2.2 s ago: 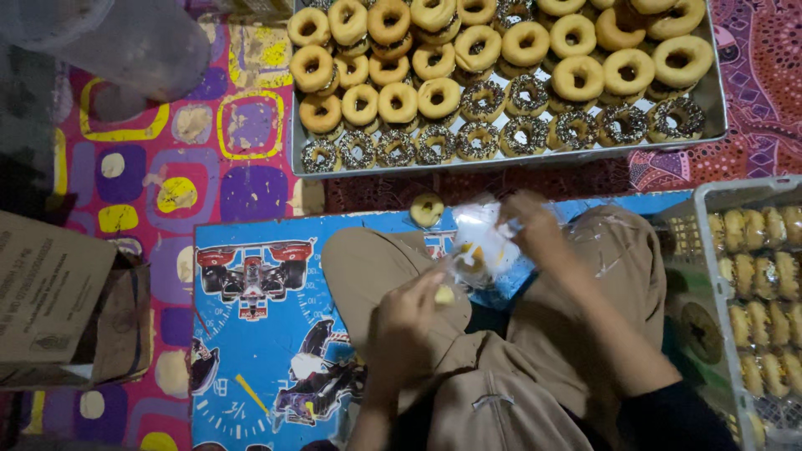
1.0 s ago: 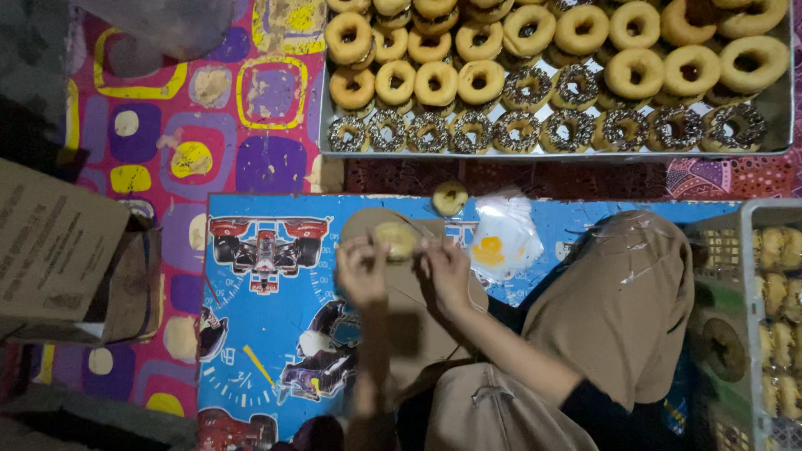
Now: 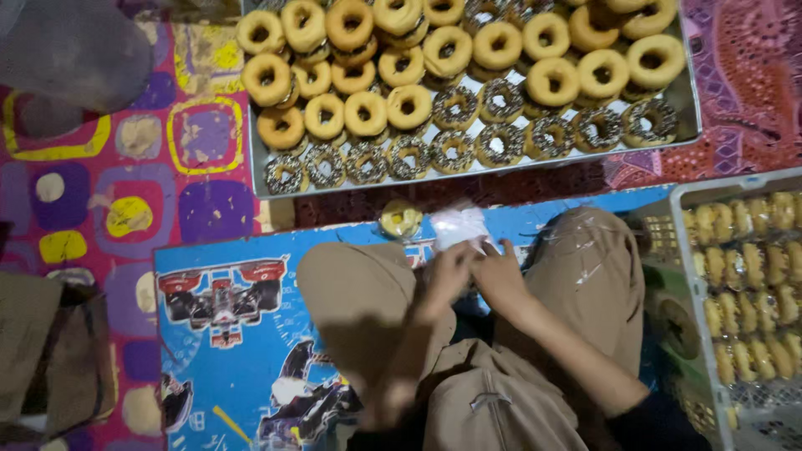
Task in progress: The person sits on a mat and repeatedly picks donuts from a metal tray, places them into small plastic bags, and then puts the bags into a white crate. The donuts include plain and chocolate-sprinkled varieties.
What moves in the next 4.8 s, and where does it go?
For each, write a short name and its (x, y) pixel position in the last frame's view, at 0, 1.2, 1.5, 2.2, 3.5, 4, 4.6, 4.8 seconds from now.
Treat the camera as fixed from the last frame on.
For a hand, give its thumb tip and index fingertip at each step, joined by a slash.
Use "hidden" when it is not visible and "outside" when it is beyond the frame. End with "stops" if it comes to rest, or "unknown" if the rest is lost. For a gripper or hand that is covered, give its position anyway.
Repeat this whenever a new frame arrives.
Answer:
bagged donut: hidden hidden hidden hidden hidden (405, 227) (554, 266) outside
bagged sprinkled donut: (400, 220) (400, 220) (400, 220) (400, 220) (400, 220) (402, 224) (564, 278) outside
chocolate-sprinkled donut: (554, 80) (458, 265) (408, 250) (464, 345) (357, 295) (398, 220) (563, 292) (795, 385)
small plastic bag with yellow logo: (460, 244) (412, 228) (401, 235) (458, 323) (359, 288) (399, 220) (552, 292) (780, 382)
left hand: (472, 252)/(474, 249) (383, 223)/(400, 204) (383, 234)/(384, 199) (455, 310)/(454, 308) (329, 294)/(328, 295) (392, 206)/(372, 203) (513, 278)/(533, 256) (536, 294)/(549, 281)
right hand: (479, 272)/(470, 259) (469, 287)/(483, 254) (447, 293)/(451, 272) (468, 324)/(454, 309) (383, 277)/(383, 285) (404, 216)/(417, 210) (552, 302)/(567, 261) (756, 387)/outside

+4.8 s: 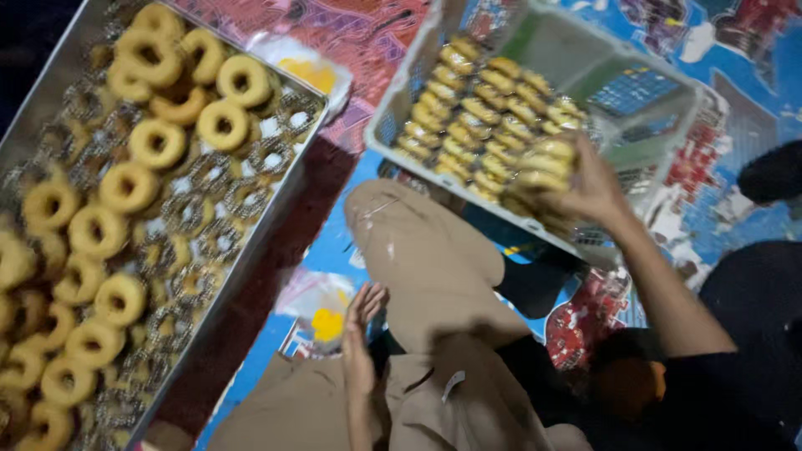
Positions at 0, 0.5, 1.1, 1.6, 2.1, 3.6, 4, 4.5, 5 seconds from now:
bagged donut: (551, 153) (563, 178) hidden hidden hidden hidden hidden hidden hidden
bagged sprinkled donut: (546, 167) (562, 187) hidden hidden hidden hidden hidden hidden hidden
chocolate-sprinkled donut: (541, 182) (559, 208) hidden hidden hidden hidden hidden hidden hidden
chocolate-sprinkled donut: (222, 124) (222, 124) (222, 124) (222, 124) (222, 124) (263, 374) (223, 402) (338, 403) outside
small plastic bag with yellow logo: (541, 182) (559, 208) hidden hidden hidden hidden hidden hidden hidden
small plastic bag with yellow logo: hidden hidden hidden (322, 325) (305, 316) (231, 370) (201, 435) (307, 442) outside
left hand: (348, 320)/(365, 283) (297, 332)/(325, 306) (263, 423)/(273, 399) (315, 393)/(312, 383) (329, 315)/(308, 322) (226, 370)/(209, 347) (208, 425)/(167, 412) (287, 392)/(297, 360) (311, 410)/(314, 404)
right hand: (535, 200)/(555, 142) (559, 199)/(576, 160) (463, 183)/(466, 171) (324, 311)/(320, 302) (304, 295)/(307, 293) (294, 372)/(269, 347) (269, 409)/(218, 395) (285, 409)/(266, 404) (293, 443)/outside

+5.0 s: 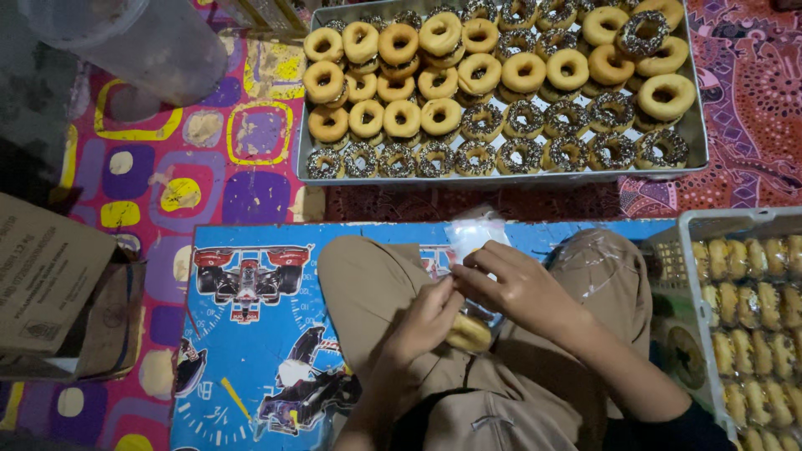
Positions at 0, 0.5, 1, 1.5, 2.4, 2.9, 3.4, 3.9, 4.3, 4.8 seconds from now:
chocolate-sprinkled donut: (466, 332) (414, 260) (416, 296) (390, 259) (425, 227) stops
chocolate-sprinkled donut: (665, 96) (665, 96) (665, 96) (665, 96) (665, 96) (665, 96) (634, 96) (429, 212) (456, 278) (471, 307)
small plastic bag with yellow logo: (469, 319) (410, 258) (413, 290) (390, 261) (425, 228) stops
small plastic bag with yellow logo: hidden hidden hidden hidden (483, 238) (465, 207) (433, 206) (425, 206) (455, 276) (468, 301)
left hand: (457, 295)/(457, 294) (391, 259)/(402, 239) (384, 259)/(395, 258) (372, 269)/(371, 267) (485, 248)/(487, 242) (439, 194)/(445, 194) (397, 205)/(418, 199) (409, 215)/(412, 182) (415, 243)/(403, 225) (457, 288)/(468, 285)
right hand: (472, 292)/(461, 270) (566, 231)/(573, 195) (419, 274)/(412, 259) (414, 280)/(411, 283) (483, 272)/(477, 258) (564, 175)/(584, 167) (617, 122)/(651, 91) (445, 251)/(456, 206) (458, 273)/(452, 262) (469, 306)/(460, 277)

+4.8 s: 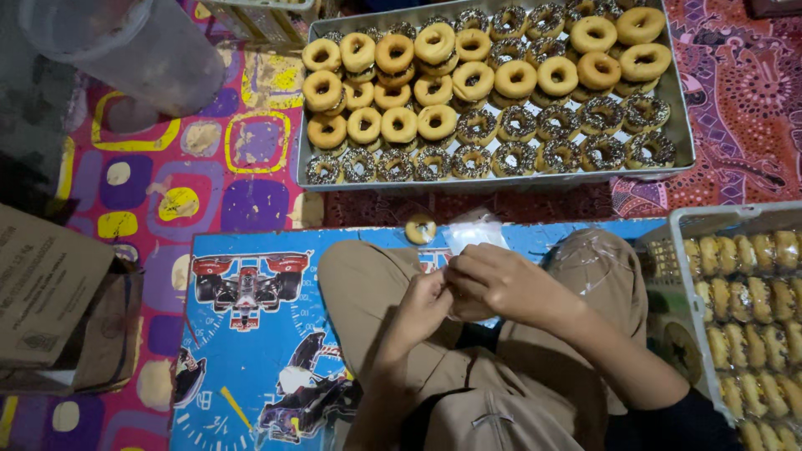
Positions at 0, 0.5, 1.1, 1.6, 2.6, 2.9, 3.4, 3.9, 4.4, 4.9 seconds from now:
chocolate-sprinkled donut: (469, 304) (448, 312) (414, 264) (421, 280) (416, 228) (430, 224) (421, 229) stops
chocolate-sprinkled donut: (437, 121) (437, 121) (437, 121) (437, 121) (437, 121) (437, 121) (437, 121) (437, 121) (441, 121) (453, 205)
small plastic bag with yellow logo: (466, 298) (447, 307) (411, 262) (419, 274) (416, 228) (430, 224) (421, 229) stops
small plastic bag with yellow logo: hidden hidden hidden hidden (479, 257) (484, 258) (501, 264) (542, 239) (360, 229) (380, 222)
left hand: (454, 287)/(465, 284) (442, 286)/(455, 279) (400, 262)/(401, 247) (398, 247)/(404, 230) (404, 235)/(392, 224) (415, 220)/(404, 213) (519, 285)/(528, 277) (493, 244)/(482, 228) (339, 224)/(349, 215) (349, 210)/(367, 193)
right hand: (467, 304)/(458, 275) (467, 298)/(447, 273) (566, 241)/(573, 196) (421, 275)/(431, 227) (468, 254)/(467, 238) (477, 251)/(471, 241) (508, 291)/(496, 265) (537, 266)/(533, 245) (427, 135)/(429, 98) (459, 224)/(466, 191)

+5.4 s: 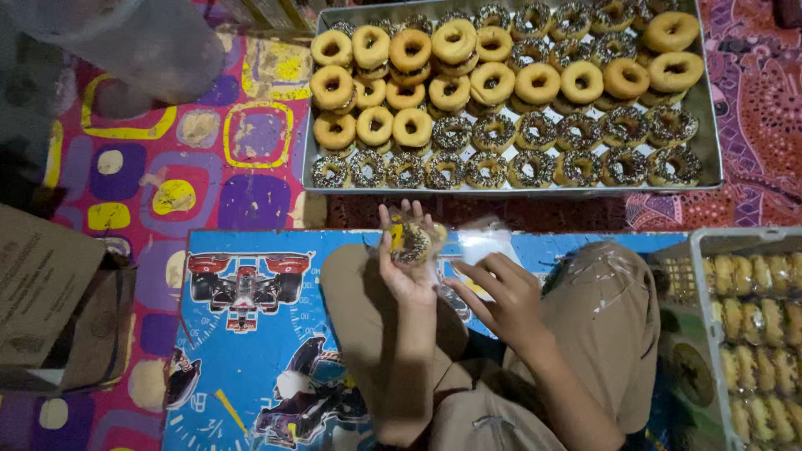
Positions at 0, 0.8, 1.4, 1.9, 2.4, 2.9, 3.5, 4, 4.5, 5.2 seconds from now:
chocolate-sprinkled donut: (410, 243) (479, 344) (422, 276) (433, 302) (427, 323) (439, 328) (448, 339) (450, 344) (437, 327) (407, 271)
small plastic bag with yellow logo: (403, 238) (482, 335) (419, 273) (434, 295) (432, 312) (440, 319) (450, 328) (452, 332) (438, 313) (408, 271)
left hand: (385, 233)/(385, 202) (477, 314)/(485, 309) (405, 269)/(408, 245) (407, 257)/(419, 258) (409, 277)/(416, 283) (425, 280)/(428, 283) (431, 279)/(434, 279) (434, 281)/(443, 281) (409, 269)/(412, 275) (389, 273)/(385, 275)
right hand: (446, 281)/(449, 254) (481, 312)/(470, 286) (577, 258)/(590, 239) (428, 316)/(443, 253) (493, 277)/(441, 272) (504, 297)/(443, 296) (488, 374)/(445, 307) (494, 360)/(472, 325) (456, 286)/(455, 286) (430, 281)/(424, 281)

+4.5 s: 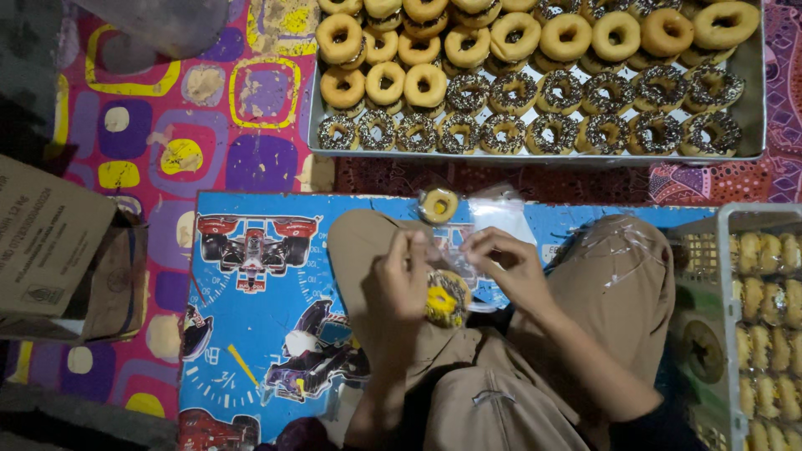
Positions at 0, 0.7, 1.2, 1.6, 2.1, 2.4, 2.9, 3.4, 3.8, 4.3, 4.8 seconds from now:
chocolate-sprinkled donut: hidden hidden (443, 203) (482, 204) outside outside outside hidden hidden hidden hidden
chocolate-sprinkled donut: (437, 205) (437, 205) (445, 195) (489, 211) outside outside outside hidden hidden hidden hidden
chocolate-sprinkled donut: (445, 298) (418, 238) (443, 194) (477, 225) outside outside outside hidden hidden hidden hidden
small plastic bag with yellow logo: hidden hidden (443, 203) (482, 204) outside outside outside hidden hidden hidden hidden
small plastic bag with yellow logo: (437, 205) (437, 205) (445, 195) (489, 211) outside outside outside hidden hidden hidden hidden
small plastic bag with yellow logo: (446, 284) (418, 240) (443, 194) (477, 225) outside outside outside hidden hidden hidden hidden
small plastic bag with yellow logo: hidden (502, 238) (502, 238) (502, 238) (502, 238) (502, 238) (502, 238) (502, 238) (488, 241) (485, 250) (481, 199)
left hand: (418, 238)/(421, 244) (399, 242)/(394, 243) (450, 189)/(430, 196) (466, 207)/(463, 187) (482, 225)/(497, 225) (461, 206)/(472, 211) (450, 216)/(458, 214) (374, 240)/(374, 236) (316, 228)/(301, 220) (443, 252)/(422, 218) (444, 236)/(429, 199)
right hand: (467, 257)/(465, 257) (440, 251)/(435, 251) (443, 213)/(466, 207) (461, 235)/(484, 194) outside outside outside outside (497, 223)/(496, 210) (507, 247)/(503, 246) (464, 263)/(473, 220)

